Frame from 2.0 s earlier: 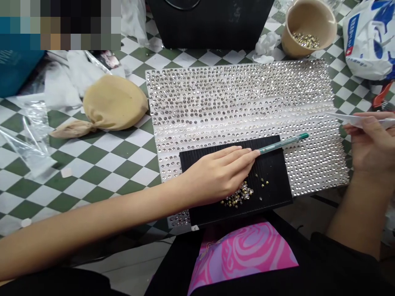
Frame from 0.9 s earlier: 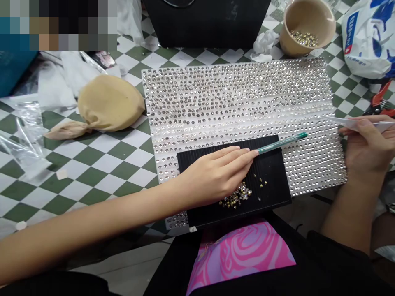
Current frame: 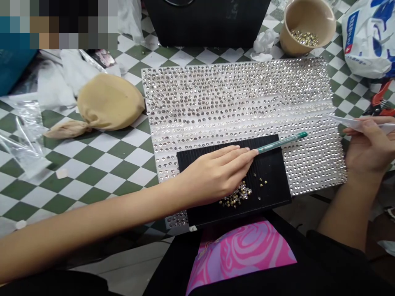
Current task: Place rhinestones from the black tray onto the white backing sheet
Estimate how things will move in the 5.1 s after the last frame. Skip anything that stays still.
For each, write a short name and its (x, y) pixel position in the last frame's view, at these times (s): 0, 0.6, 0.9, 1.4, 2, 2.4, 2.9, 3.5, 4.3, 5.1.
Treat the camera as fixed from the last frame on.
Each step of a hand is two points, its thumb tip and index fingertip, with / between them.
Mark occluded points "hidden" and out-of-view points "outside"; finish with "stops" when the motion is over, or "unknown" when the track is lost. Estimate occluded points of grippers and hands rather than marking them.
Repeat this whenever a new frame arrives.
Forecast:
translucent plastic glue cone: (360, 124) (359, 125) (361, 126) (363, 126) (365, 127) (366, 127) (368, 126) (368, 127) (386, 115) (332, 92)
right hand: (360, 125)/(370, 125) (360, 127)/(377, 125) (361, 127)/(379, 128) (369, 127)/(385, 128) (370, 127)/(385, 128) (369, 127)/(385, 129) (373, 127)/(385, 130) (374, 128)/outside outside/(394, 117) unknown

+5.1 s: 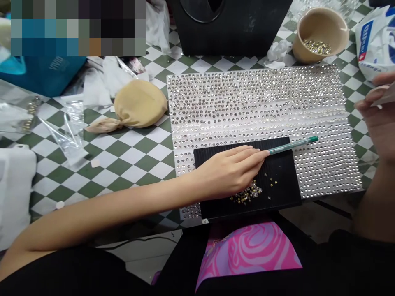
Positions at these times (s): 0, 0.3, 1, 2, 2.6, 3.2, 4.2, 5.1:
green rhinestone picker pen: (280, 150) (280, 150) (279, 151) (279, 151) (278, 151) (277, 151) (263, 143) (309, 142)
translucent plastic glue cone: (342, 97) (297, 78) (259, 30) (235, 60) (260, 28) (260, 30) (258, 37) (258, 37)
left hand: (255, 173)/(266, 160) (255, 176)/(263, 162) (255, 176)/(264, 162) (254, 176)/(264, 162) (255, 177)/(264, 161) (254, 173)/(265, 160) (248, 148)/(255, 148) (236, 110)/(236, 108)

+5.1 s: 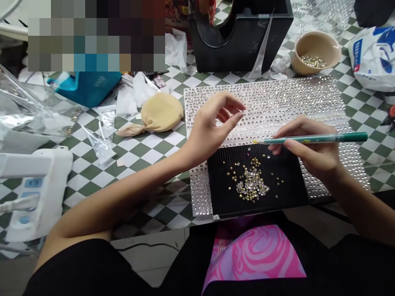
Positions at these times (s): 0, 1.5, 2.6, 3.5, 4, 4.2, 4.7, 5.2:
green rhinestone picker pen: (310, 140) (286, 119) (289, 117) (286, 135) (291, 115) (292, 115) (292, 116) (282, 147)
left hand: (245, 115)/(244, 112) (269, 213)/(271, 214) (267, 210)/(269, 213) stops
right hand: (284, 143)/(279, 138) (261, 122)/(260, 126) (264, 119)/(261, 123) (257, 147)/(254, 148) (267, 120)/(265, 121) (265, 121)/(265, 122) (268, 120)/(267, 120) (255, 159)/(252, 161)

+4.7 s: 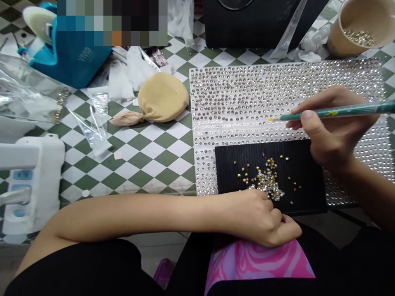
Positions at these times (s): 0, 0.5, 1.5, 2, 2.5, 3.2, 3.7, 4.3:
green rhinestone picker pen: (336, 112) (318, 153) (329, 139) (329, 120) (334, 145) (335, 156) (333, 129) (323, 127)
right hand: (298, 115)/(297, 115) (276, 163)/(273, 165) (288, 145)/(284, 145) (290, 125)/(289, 129) (295, 147)/(291, 152) (295, 160)/(296, 167) (296, 130)/(294, 130) (282, 130)/(281, 131)

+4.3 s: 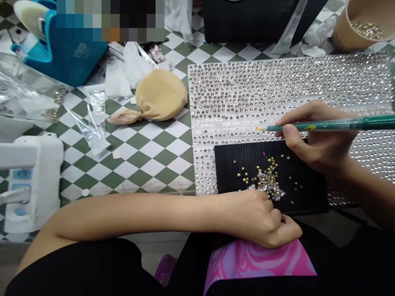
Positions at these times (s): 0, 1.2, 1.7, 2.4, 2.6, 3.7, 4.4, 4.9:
green rhinestone picker pen: (327, 126) (329, 169) (331, 125) (331, 122) (326, 120) (334, 168) (333, 157) (328, 159)
right hand: (284, 129)/(283, 130) (289, 171)/(287, 179) (287, 128)/(286, 124) (288, 125)/(287, 123) (283, 125)/(282, 124) (290, 168)/(288, 177) (293, 160)/(292, 169) (289, 159)/(288, 169)

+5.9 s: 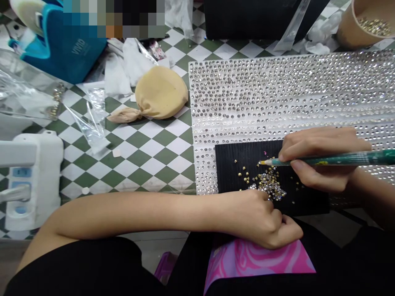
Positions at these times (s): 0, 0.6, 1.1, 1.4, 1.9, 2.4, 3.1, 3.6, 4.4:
green rhinestone picker pen: (330, 160) (324, 130) (329, 134) (332, 164) (327, 165) (332, 149) (324, 127) (318, 127) (329, 136)
right hand: (289, 160)/(290, 170) (278, 133)/(279, 130) (289, 135)/(288, 137) (289, 163)/(287, 171) (284, 166)/(282, 173) (290, 147)/(286, 148) (278, 129)/(278, 125) (277, 128)/(277, 125) (287, 137)/(285, 133)

